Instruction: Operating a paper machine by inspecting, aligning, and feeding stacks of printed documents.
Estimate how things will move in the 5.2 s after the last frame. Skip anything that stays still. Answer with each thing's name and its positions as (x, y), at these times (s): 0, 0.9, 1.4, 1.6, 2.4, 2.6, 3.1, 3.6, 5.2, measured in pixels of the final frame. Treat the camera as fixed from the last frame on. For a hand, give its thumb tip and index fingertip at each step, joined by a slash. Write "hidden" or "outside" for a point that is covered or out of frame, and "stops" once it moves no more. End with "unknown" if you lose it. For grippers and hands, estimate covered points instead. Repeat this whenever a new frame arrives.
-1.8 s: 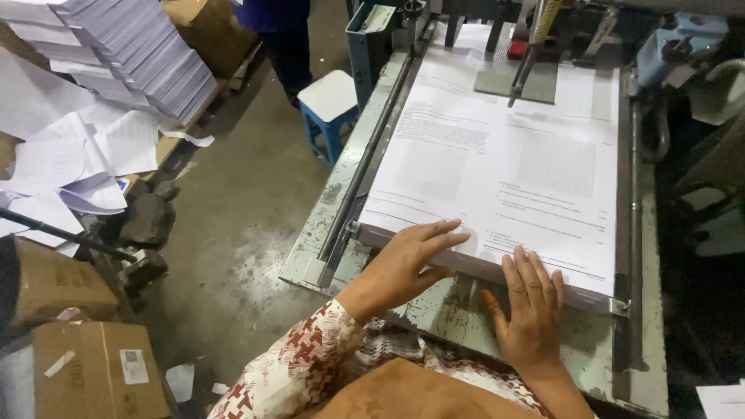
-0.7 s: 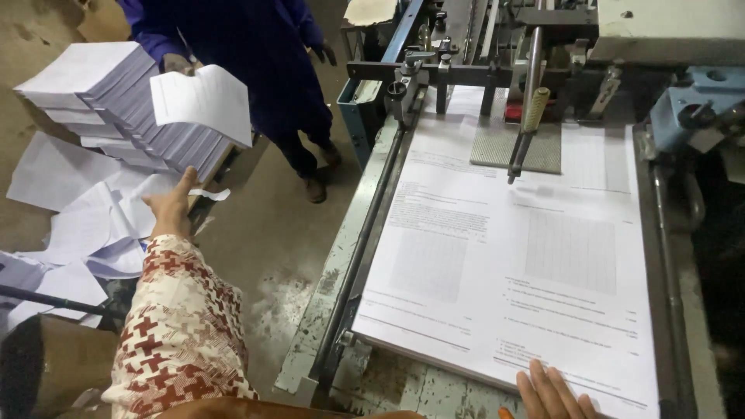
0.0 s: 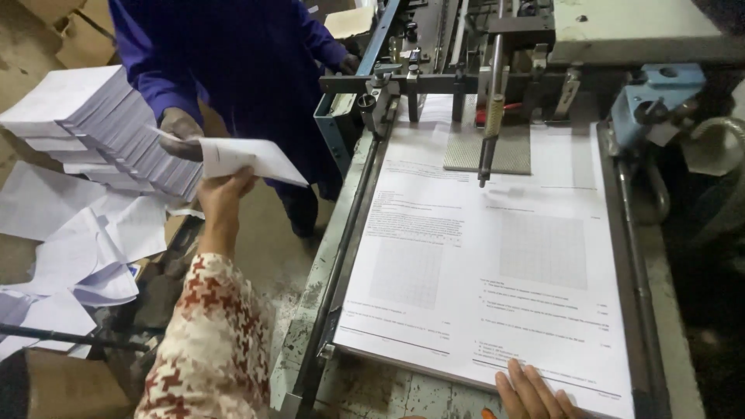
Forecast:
folded printed paper booklet: (247, 159) (428, 322) (517, 411) (505, 404) outside outside outside outside hidden
left hand: (249, 166)/(238, 158) outside/(478, 381) outside/(424, 407) (433, 329)/(438, 301) (485, 294)/(486, 256) (484, 291)/(486, 257) (481, 290)/(484, 258) (480, 286)/(475, 247) (473, 284)/(464, 251)

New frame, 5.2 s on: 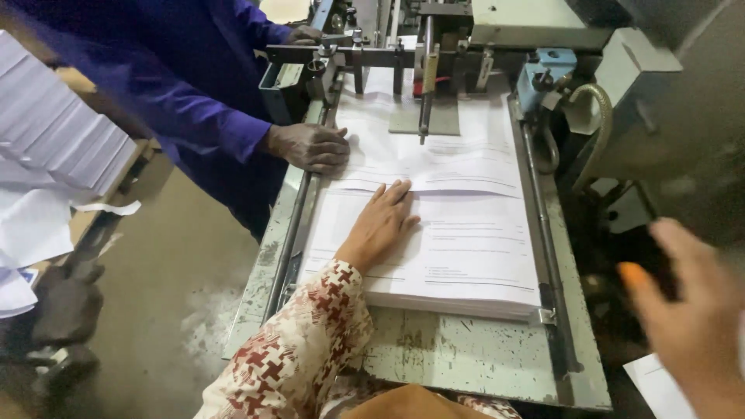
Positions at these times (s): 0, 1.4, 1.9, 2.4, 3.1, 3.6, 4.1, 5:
large printed sheet with grids: (421, 137) (425, 144) (423, 151) (425, 181) (422, 207) (424, 205) (422, 199) (427, 195)
left hand: (422, 218)/(412, 195) (418, 283)/(425, 252) (422, 291)/(426, 252) (421, 298)/(425, 282) (403, 303)/(400, 306) (407, 298)/(407, 272) (387, 292)/(385, 257) (388, 292)/(392, 254)
right hand: (627, 273)/(654, 230) (420, 188)/(392, 173) (414, 200)/(384, 188) (405, 239)/(384, 223) (409, 286)/(375, 267) (406, 294)/(397, 281) (418, 297)/(387, 276) (461, 297)/(436, 266)

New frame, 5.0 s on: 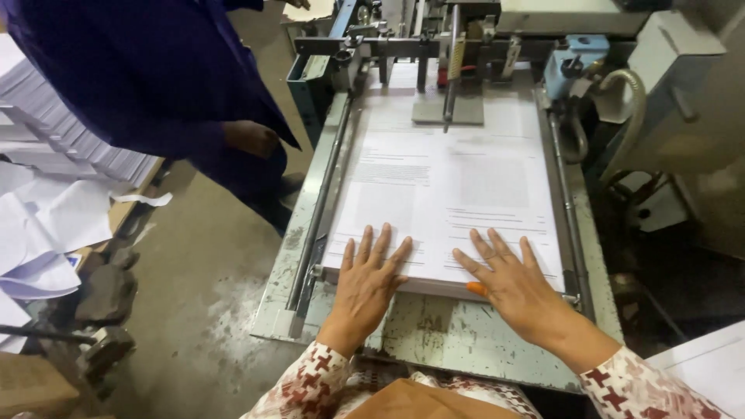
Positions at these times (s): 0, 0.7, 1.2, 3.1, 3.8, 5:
folded printed paper booklet: hidden outside outside (696, 211) (472, 191) (476, 196)
left hand: (404, 274)/(408, 237) (462, 253)/(469, 222) (462, 254)/(469, 223) (435, 206)/(453, 199) (422, 201)/(430, 202) (419, 198)/(428, 189)
right hand: (477, 282)/(453, 251) (510, 341)/(506, 283) outside outside (550, 178)/(548, 171) (536, 229)/(539, 210)

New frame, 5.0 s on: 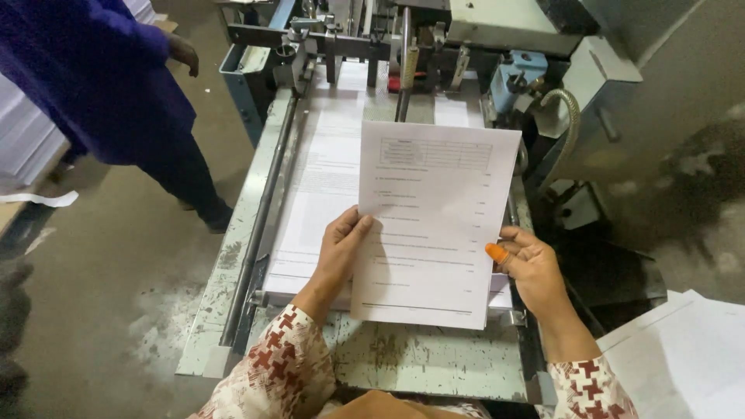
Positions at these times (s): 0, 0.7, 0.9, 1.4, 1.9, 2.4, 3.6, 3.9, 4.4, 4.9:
folded printed paper booklet: (433, 223) (434, 230) (433, 230) (434, 242) (434, 246) (436, 249) (435, 253) (431, 257) (426, 255) (424, 255)
left hand: (371, 215)/(381, 205) (372, 218)/(383, 209) (371, 218)/(381, 208) (374, 222)/(382, 211) (373, 223)/(382, 212) (374, 224)/(382, 212) (374, 223)/(383, 214) (375, 223)/(384, 216) (377, 221)/(386, 224) (376, 219)/(386, 224)
right hand: (486, 248)/(489, 228) (488, 251)/(487, 232) (489, 253)/(490, 232) (522, 236)/(556, 186) (522, 234)/(553, 186) (523, 231)/(555, 184) (521, 226)/(541, 212) (514, 229)/(517, 234) (494, 249)/(482, 253) (495, 248)/(483, 251)

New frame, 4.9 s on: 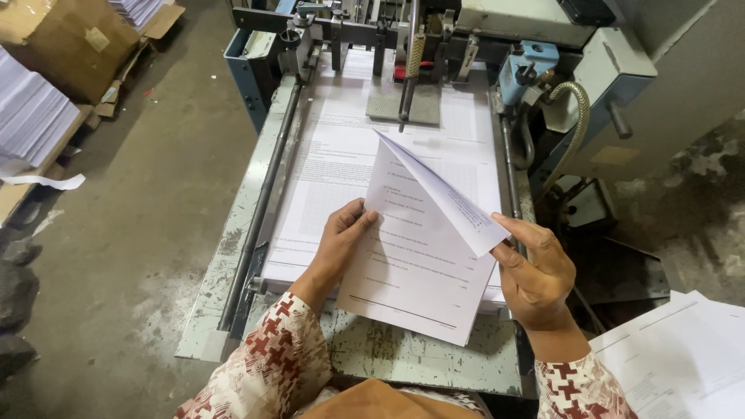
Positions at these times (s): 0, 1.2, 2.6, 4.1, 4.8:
folded printed paper booklet: (424, 244) (437, 239) (446, 224) (453, 228) (451, 229)
right hand: (496, 239)/(483, 242) (516, 218)/(530, 210) (504, 232)/(516, 218) (538, 196)/(577, 147) (529, 197)/(550, 176)

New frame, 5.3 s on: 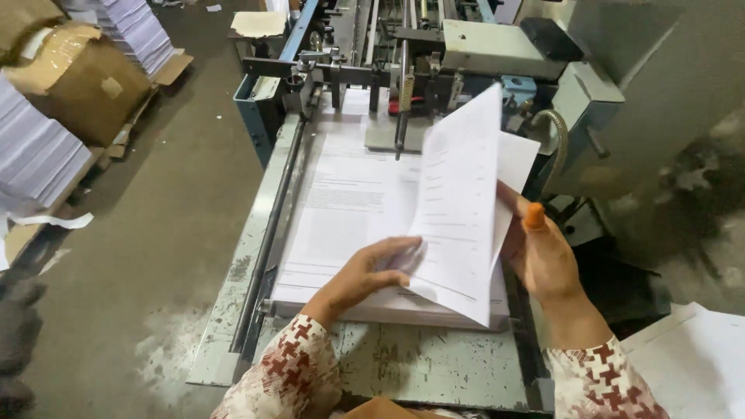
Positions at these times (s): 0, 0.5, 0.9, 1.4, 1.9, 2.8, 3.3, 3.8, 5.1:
folded printed paper booklet: (463, 209) (402, 221) (449, 216) (499, 247) (498, 247) (483, 236) (478, 233) (439, 219) (420, 244)
left hand: (416, 283)/(419, 238) (385, 252)/(392, 215) (364, 236)/(370, 217) (369, 244)/(376, 216) (370, 245)/(377, 218) (371, 240)/(374, 217) (370, 238)/(373, 216) (305, 218)/(353, 214) (369, 237)/(361, 200)
right hand: (538, 204)/(484, 185) (403, 251)/(408, 207) (548, 234)/(561, 198) (662, 286)/(690, 240) (662, 288)/(696, 245) (625, 269)/(644, 229) (609, 262)/(629, 223) (547, 241)/(559, 202) (458, 252)/(458, 228)

